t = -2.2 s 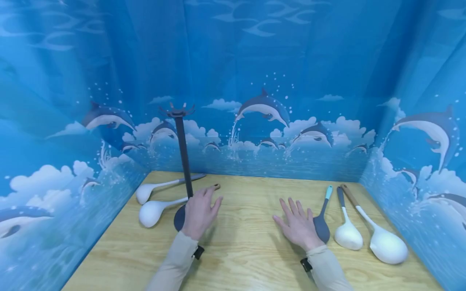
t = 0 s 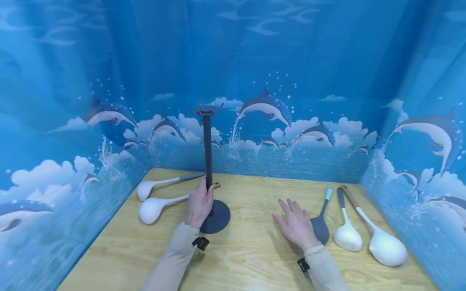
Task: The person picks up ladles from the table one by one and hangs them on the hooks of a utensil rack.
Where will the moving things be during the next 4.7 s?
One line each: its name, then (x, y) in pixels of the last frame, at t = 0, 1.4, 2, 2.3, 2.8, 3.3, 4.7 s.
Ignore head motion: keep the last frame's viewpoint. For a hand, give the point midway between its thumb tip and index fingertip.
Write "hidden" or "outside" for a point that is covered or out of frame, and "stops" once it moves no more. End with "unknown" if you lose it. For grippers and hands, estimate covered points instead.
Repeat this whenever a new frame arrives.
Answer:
black utensil rack: (208, 163) (256, 165) stops
left hand: (212, 183) (256, 183) (257, 185) (257, 185) (254, 174) (252, 164) (243, 141)
right hand: (276, 207) (279, 205) (279, 207) (285, 204) (294, 207) (308, 206) (318, 214)

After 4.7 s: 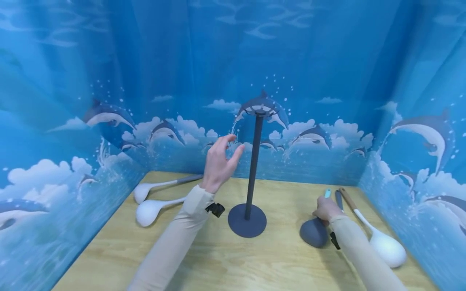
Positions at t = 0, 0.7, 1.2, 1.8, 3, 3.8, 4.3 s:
dark ladle with mint handle: (321, 214) (312, 208) (304, 203) (294, 188) (292, 161) (288, 159) (286, 157)
left hand: (240, 141) (238, 129) (238, 117) (246, 104) (259, 102) (261, 103) (264, 105)
right hand: (316, 215) (312, 208) (301, 200) (289, 186) (287, 156) (282, 155) (281, 152)

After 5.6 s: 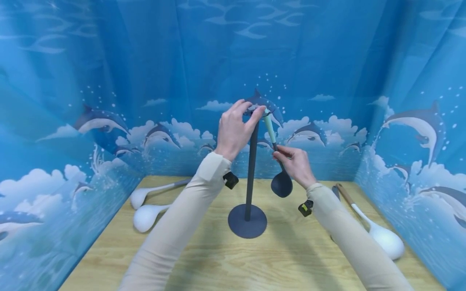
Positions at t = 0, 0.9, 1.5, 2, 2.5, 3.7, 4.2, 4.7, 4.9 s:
dark ladle with mint handle: (277, 153) (268, 155) (264, 154) stops
white ladle with grey handle: (336, 192) (336, 192) (336, 192) (336, 192) (336, 192) (340, 212) (337, 210) (335, 208) (332, 205)
left hand: (259, 106) (254, 102) (253, 101) (252, 103) (253, 102) (252, 103) (252, 102) (249, 101) (249, 100)
right hand: (273, 149) (265, 151) (261, 155) (262, 158) (277, 163) (329, 204) unknown

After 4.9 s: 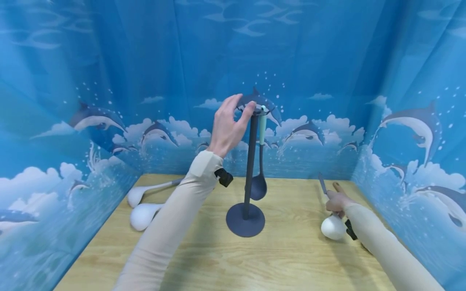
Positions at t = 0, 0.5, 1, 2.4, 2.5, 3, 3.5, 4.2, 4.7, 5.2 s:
white ladle with grey handle: (330, 204) (308, 194) (300, 177) (287, 156) (287, 156) (290, 154) (289, 155) (283, 159) (277, 160) (274, 159)
right hand: (329, 200) (306, 196) (297, 181) (283, 159) (283, 158) (288, 157) (288, 158) (280, 162) (273, 165) (270, 165)

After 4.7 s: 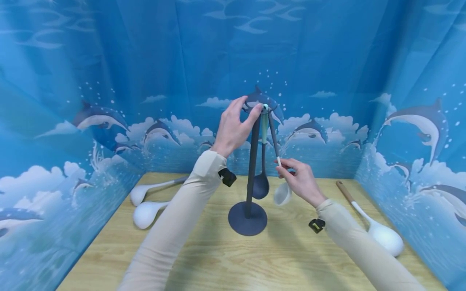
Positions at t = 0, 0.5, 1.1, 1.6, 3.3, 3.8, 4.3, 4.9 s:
white ladle with wooden handle: (366, 217) (366, 217) (366, 217) (366, 217) hidden (362, 216) (353, 211) (340, 206)

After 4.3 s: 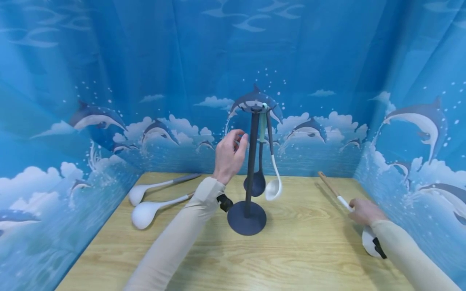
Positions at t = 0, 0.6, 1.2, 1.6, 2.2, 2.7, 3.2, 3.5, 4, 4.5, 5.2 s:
white ladle with wooden handle: (352, 211) (340, 205) (330, 198) (319, 193) (306, 172) (297, 170) (286, 166) (285, 164) (280, 164) (275, 164) (271, 164)
left hand: (246, 134) (242, 131) (241, 125) (241, 119) (238, 104) (242, 96) (247, 97) stops

